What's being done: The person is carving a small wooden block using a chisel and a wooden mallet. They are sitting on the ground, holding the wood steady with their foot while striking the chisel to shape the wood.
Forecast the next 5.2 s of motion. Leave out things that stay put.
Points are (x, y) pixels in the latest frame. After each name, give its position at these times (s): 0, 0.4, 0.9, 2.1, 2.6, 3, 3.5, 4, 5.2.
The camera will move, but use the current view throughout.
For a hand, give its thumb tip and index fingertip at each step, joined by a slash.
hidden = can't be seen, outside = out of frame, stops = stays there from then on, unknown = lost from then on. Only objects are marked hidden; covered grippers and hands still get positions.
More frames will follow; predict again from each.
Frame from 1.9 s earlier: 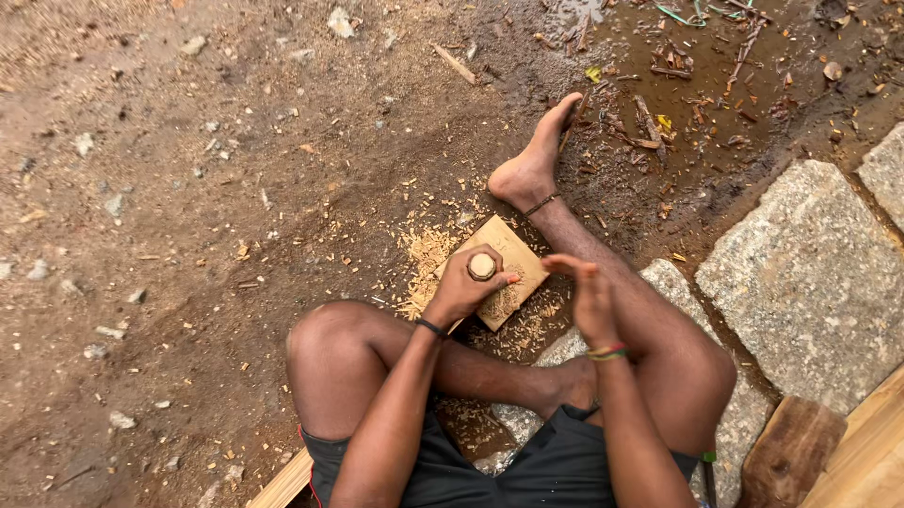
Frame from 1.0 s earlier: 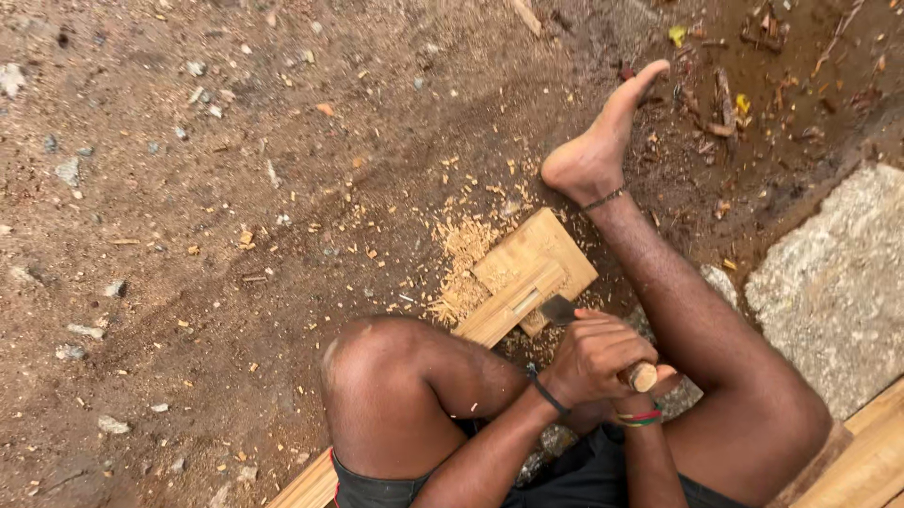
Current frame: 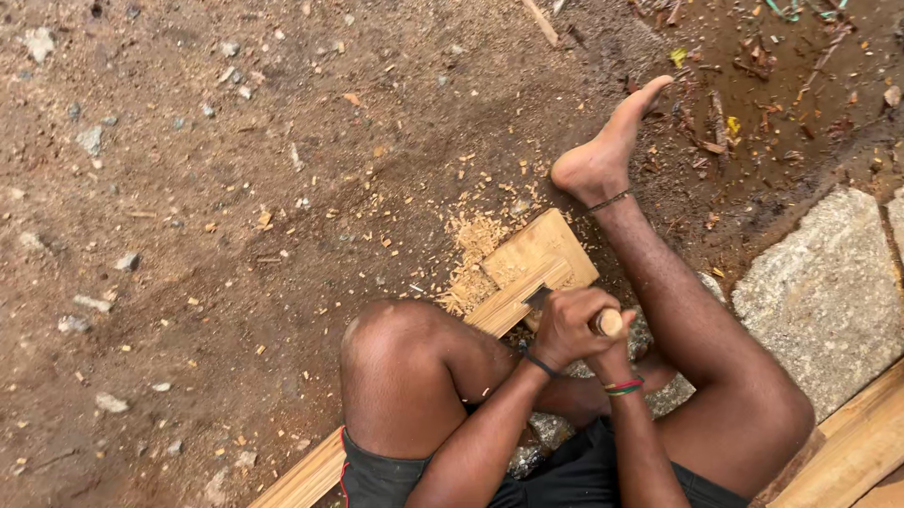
wide chisel with light wooden handle: (573, 310) (575, 300) (578, 311) (580, 331) (567, 314) (578, 320) (562, 314) (598, 338) (576, 327)
left hand: (630, 318)/(611, 311) (630, 305)/(612, 302) (628, 320)/(610, 310) (641, 345)/(621, 348) (621, 329)/(606, 320) (627, 324)/(610, 317) (612, 327)/(590, 320) (638, 341)/(621, 334) (637, 333)/(617, 336)
right hand: (666, 88)/(644, 106) (659, 90)/(630, 114) (643, 294)/(610, 279) (630, 347)/(607, 329) (585, 306)/(589, 303) (650, 273)/(642, 255) (573, 286)/(566, 279) (649, 149)/(637, 143) (539, 130)/(630, 100)

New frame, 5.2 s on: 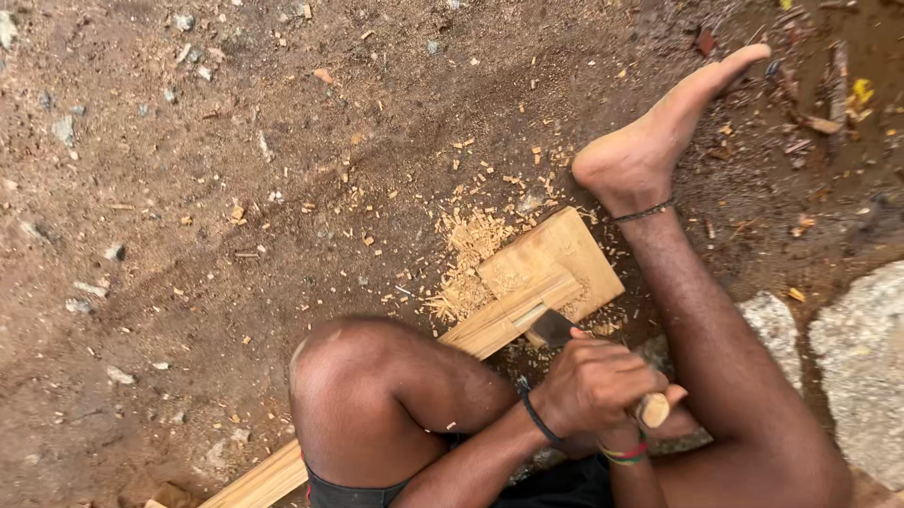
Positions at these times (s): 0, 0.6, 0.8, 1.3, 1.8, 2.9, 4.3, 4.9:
wide chisel with light wooden handle: (600, 367) (583, 358) (583, 347) (575, 349) (589, 337) (609, 382) hidden (477, 238)
left hand: (677, 395)/(651, 390) (668, 365)/(637, 354) (670, 354)/(641, 345) (650, 362)/(643, 324) (651, 353)/(639, 320) (642, 421)/(640, 411) (611, 298)/(585, 240) outside
right hand: (601, 104)/(744, 69) (617, 122)/(762, 88) (622, 125)/(754, 81) (606, 390)/(620, 377) (658, 390)/(601, 345) (710, 469)/(622, 379) outside outside

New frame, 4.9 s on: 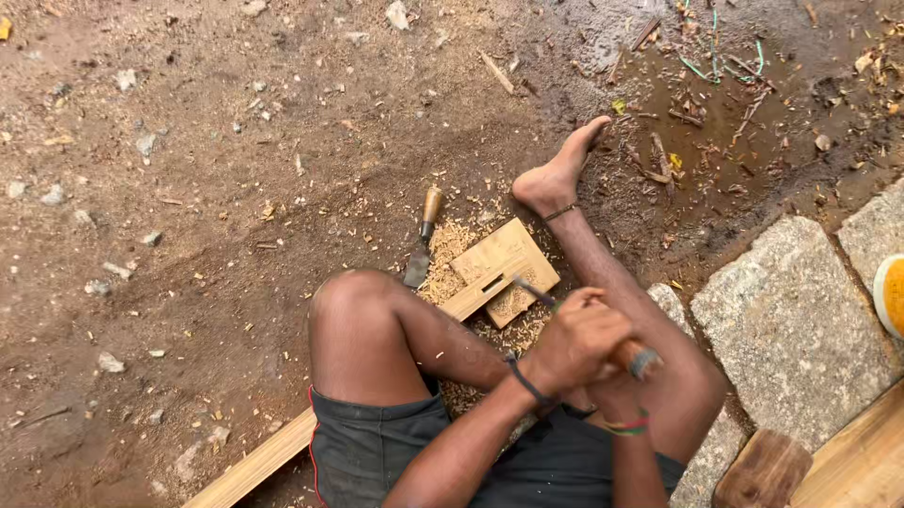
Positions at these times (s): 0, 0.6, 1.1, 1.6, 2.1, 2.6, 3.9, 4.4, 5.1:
narrow chisel with dark handle and green collar: hidden (583, 305) (574, 309) (538, 275) (549, 281) (549, 278) (469, 255) (497, 256) (481, 252)
left hand: (630, 357)/(636, 340) (608, 324)/(609, 294) (599, 304)/(596, 294) (570, 268)/(549, 260) (587, 280)/(575, 275) (587, 271)/(568, 271) (497, 260)/(467, 225) (516, 264)/(508, 239) (509, 257)/(494, 246)
right hand: (603, 120)/(604, 128) (542, 147)/(595, 120) (534, 190)/(565, 166) (624, 254)/(615, 204) (589, 244)/(561, 260) (565, 267)/(560, 258) (464, 332)/(499, 278) (510, 287)/(521, 272) (555, 263)/(549, 260)

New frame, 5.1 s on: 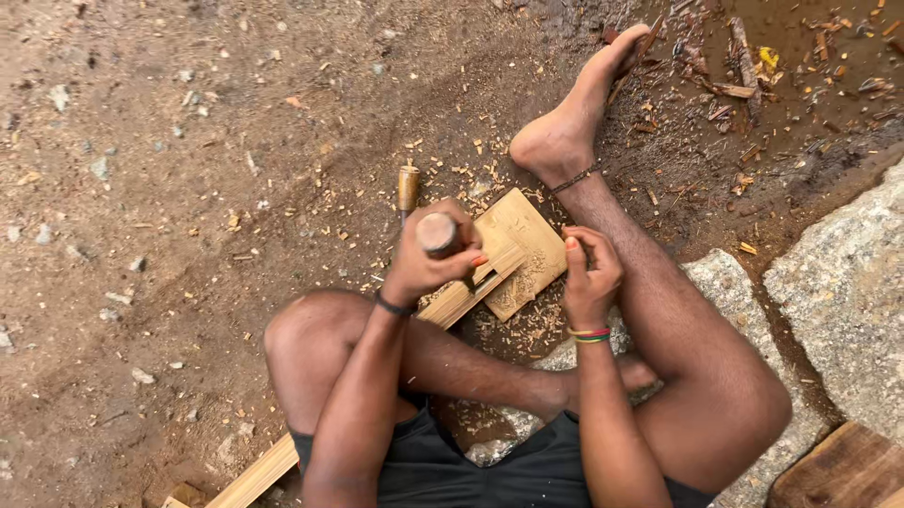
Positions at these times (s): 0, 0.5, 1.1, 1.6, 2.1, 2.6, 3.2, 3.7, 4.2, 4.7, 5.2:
narrow chisel with dark handle and green collar: (446, 250) (476, 335) (473, 299) (470, 460) outside outside outside outside outside outside outside
long wooden plank with a slot: (449, 305) (449, 305) (449, 305) (449, 305) (449, 305) (296, 462) (294, 409) (294, 376) (295, 457) (288, 436) (281, 473)
left hand: (483, 255)/(466, 239) (545, 330)/(524, 306) (527, 316)/(529, 282) (576, 412)/(554, 388) (209, 353)/(166, 345) (359, 401)/(353, 375) (353, 362)/(345, 344) (303, 383)/(285, 372) (324, 372)/(319, 363) (334, 376)/(328, 368) (338, 401)/(328, 385)
right hand: (572, 240)/(569, 233) (718, 339)/(679, 262) (395, 304)/(447, 290) (534, 355)/(579, 305) (701, 456)/(679, 442) outside outside outside outside outside outside

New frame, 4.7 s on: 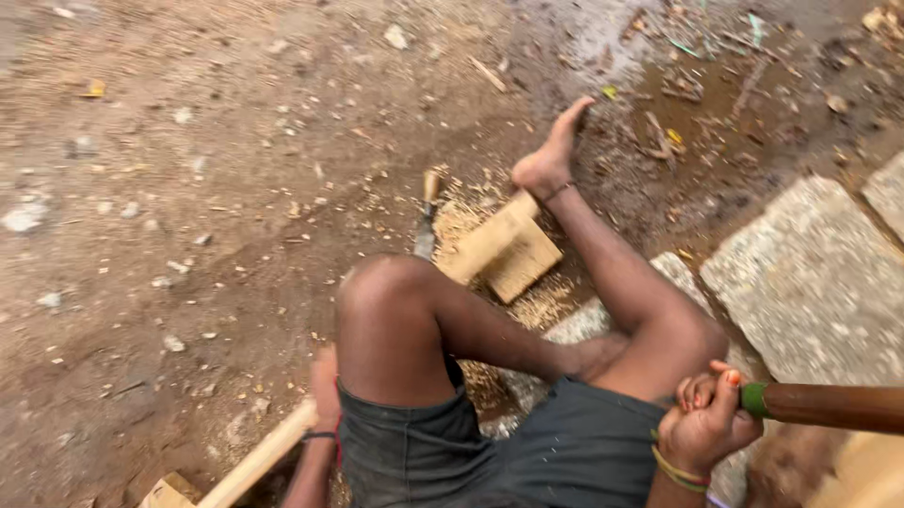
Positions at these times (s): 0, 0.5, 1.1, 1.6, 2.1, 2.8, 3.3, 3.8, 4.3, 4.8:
wide chisel with light wooden handle: (428, 213) (428, 213) (428, 213) (428, 213) (431, 209) (546, 181) (540, 202) (542, 228) (534, 258) (489, 200)
narrow chisel with dark handle and green collar: (774, 402) (723, 368) (584, 259) (741, 341) (697, 260) (739, 347) stops
wooden mallet: (798, 466) (798, 466) (798, 466) (798, 466) (798, 466) (798, 466) (778, 469) (811, 481) outside (725, 442)
long wooden plank with a slot: (299, 423) (285, 468) (471, 299) stops
left hand: (347, 368)/(342, 360) (344, 405)/(335, 391) (321, 422)/(319, 403) (417, 179)/(392, 184) (429, 203)/(400, 205) (515, 204)/(513, 190) (495, 201)/(487, 190) (568, 259)/(554, 251) (550, 284)/(560, 266) (522, 205)/(518, 202)
right hand: (731, 368)/(714, 368) (699, 356)/(680, 355) (580, 294)/(570, 293) (730, 374)/(735, 398) (562, 100)/(564, 109) (732, 500)/outside outside (763, 485)/(761, 506) (843, 507)/outside (704, 476)/(748, 501)

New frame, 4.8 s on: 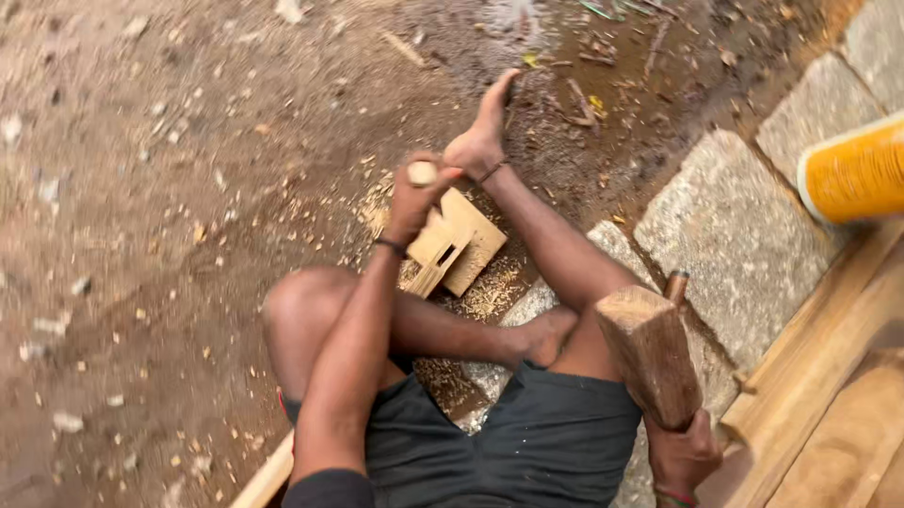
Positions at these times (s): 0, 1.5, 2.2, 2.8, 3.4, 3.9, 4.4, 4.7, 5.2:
wide chisel with light wooden handle: (425, 183) (499, 224) (458, 187) (515, 255) (507, 266) (512, 244) (517, 255) stops
wooden mallet: (658, 370) (771, 406) (679, 399) (704, 397) (696, 371) (698, 366) (697, 369) (690, 366) (694, 339)
left hand: (453, 175)/(447, 171) (507, 246)/(509, 228) (480, 211)/(474, 197) (517, 280)/(520, 260) (506, 283)/(508, 264) (506, 267)/(511, 249) (507, 277)/(517, 257) stops
right hand: (646, 405)/(683, 419) (674, 448)/(687, 455) (633, 434)/(679, 427) (629, 456)/(634, 456) (635, 441)/(638, 448) (635, 433)/(639, 439) (634, 436)/(638, 439) (630, 437)/(634, 444) (613, 423)/(608, 411)

